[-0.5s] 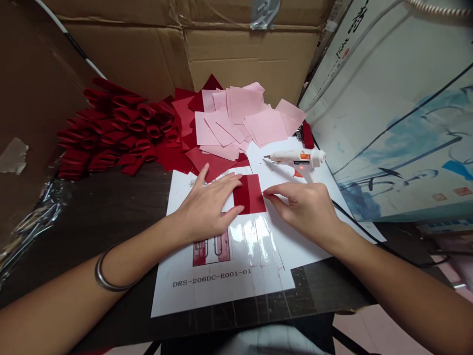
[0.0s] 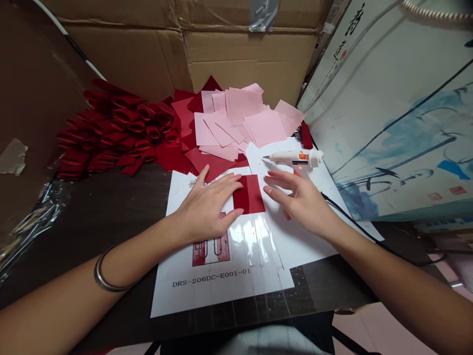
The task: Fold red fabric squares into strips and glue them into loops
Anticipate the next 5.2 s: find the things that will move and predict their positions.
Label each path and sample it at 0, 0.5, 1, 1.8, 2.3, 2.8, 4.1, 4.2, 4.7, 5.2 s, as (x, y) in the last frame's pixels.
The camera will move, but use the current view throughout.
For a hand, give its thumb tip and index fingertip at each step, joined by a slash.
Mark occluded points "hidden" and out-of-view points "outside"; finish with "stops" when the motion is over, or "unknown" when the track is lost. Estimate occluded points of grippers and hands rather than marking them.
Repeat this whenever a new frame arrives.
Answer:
white hot glue gun: (299, 159) (299, 159) (299, 159) (293, 162) (290, 162) (290, 163) (291, 165) (291, 166) (305, 163) (301, 182)
right hand: (266, 188)/(266, 173) (260, 188)/(253, 188) (310, 170)/(355, 122) (291, 174)/(302, 187) (289, 175)/(292, 181) (287, 173)/(293, 182) (289, 177)/(306, 189) (288, 178)/(304, 190) (299, 176)/(309, 190) (303, 194)/(314, 205)

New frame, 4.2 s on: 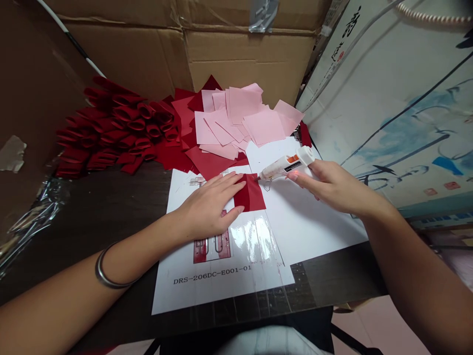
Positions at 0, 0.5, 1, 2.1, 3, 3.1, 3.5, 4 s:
white hot glue gun: (290, 164) (304, 160) (301, 179) (299, 180) (298, 175) (297, 174) (299, 167) (294, 169)
right hand: (288, 175)/(304, 188) (299, 172)/(309, 187) (303, 191)/(314, 202) (300, 193)/(323, 201) (299, 189)/(306, 193) (299, 188)/(303, 191) (298, 180)/(306, 187) (292, 180)/(296, 182)

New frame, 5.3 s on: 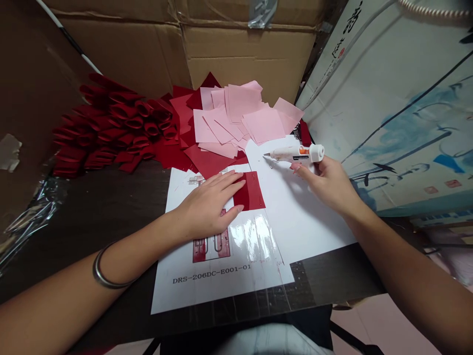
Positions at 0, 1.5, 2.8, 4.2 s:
right hand: (293, 165)/(297, 171) (257, 192)/(247, 182) (247, 205)/(238, 189) (251, 217)/(238, 202)

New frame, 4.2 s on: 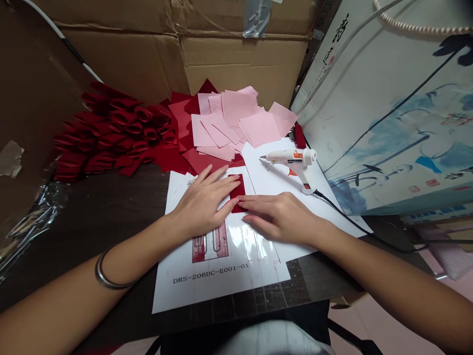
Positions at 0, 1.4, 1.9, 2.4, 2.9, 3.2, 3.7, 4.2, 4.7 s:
bunch of red fabric loops: (120, 117) (124, 128) (128, 133) (120, 128) (118, 129) (112, 123) (134, 112) (179, 91) (193, 98)
left hand: (236, 199)/(240, 184) (165, 124)/(150, 111) (167, 124)/(152, 120) (143, 122)/(147, 112) (154, 134)/(139, 126) (144, 131)/(126, 122) unknown
right hand: (248, 217)/(236, 204) (249, 215)/(237, 208) (249, 215)/(235, 207) (248, 216)/(236, 208) (249, 215)/(237, 209) (250, 212)/(238, 205) (241, 198)/(227, 183) (202, 112)/(193, 116) (205, 130)/(199, 117)

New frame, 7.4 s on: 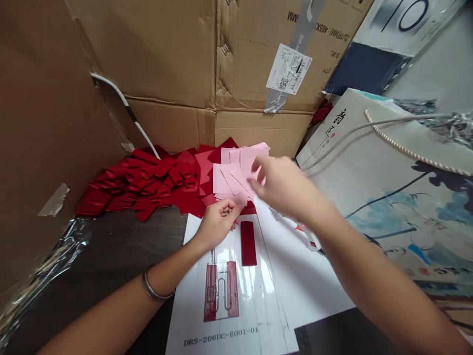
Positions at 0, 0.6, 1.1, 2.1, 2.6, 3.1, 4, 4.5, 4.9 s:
bunch of red fabric loops: (140, 177) (146, 174) (147, 177) (149, 170) (144, 172) (145, 171) (152, 172) (152, 172) (145, 166)
left hand: (242, 207)/(238, 217) (173, 181)/(170, 167) (181, 175)/(164, 167) (171, 161)/(171, 156) (162, 167)/(166, 162) (167, 170)/(168, 165) (161, 174)/(156, 165) (167, 176)/(156, 169) (153, 171)/(142, 159)
right hand: (252, 181)/(253, 177) (247, 224)/(248, 231) (245, 228)/(248, 235) (247, 223)/(248, 231) (257, 223)/(253, 222) (248, 238)/(247, 228) stops

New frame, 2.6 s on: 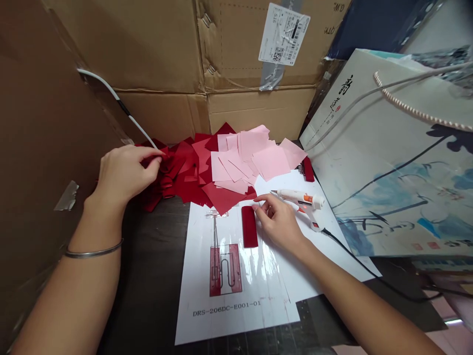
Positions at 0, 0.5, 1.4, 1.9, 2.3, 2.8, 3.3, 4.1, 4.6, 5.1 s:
bunch of red fabric loops: (142, 165) (142, 164) (151, 164) (152, 164) (144, 159) (142, 152) (148, 161) (148, 144) (156, 166) (158, 165)
left hand: (158, 159)/(163, 153) (163, 161)/(165, 156) (160, 166)/(155, 157) (166, 167)/(155, 161) (152, 164)/(141, 153) (145, 159)/(138, 140) (153, 166)/(150, 149) (153, 157)/(143, 140) (164, 173)/(154, 164) (174, 173)/(154, 154)
right hand: (257, 207)/(254, 206) (248, 222)/(248, 213) stops

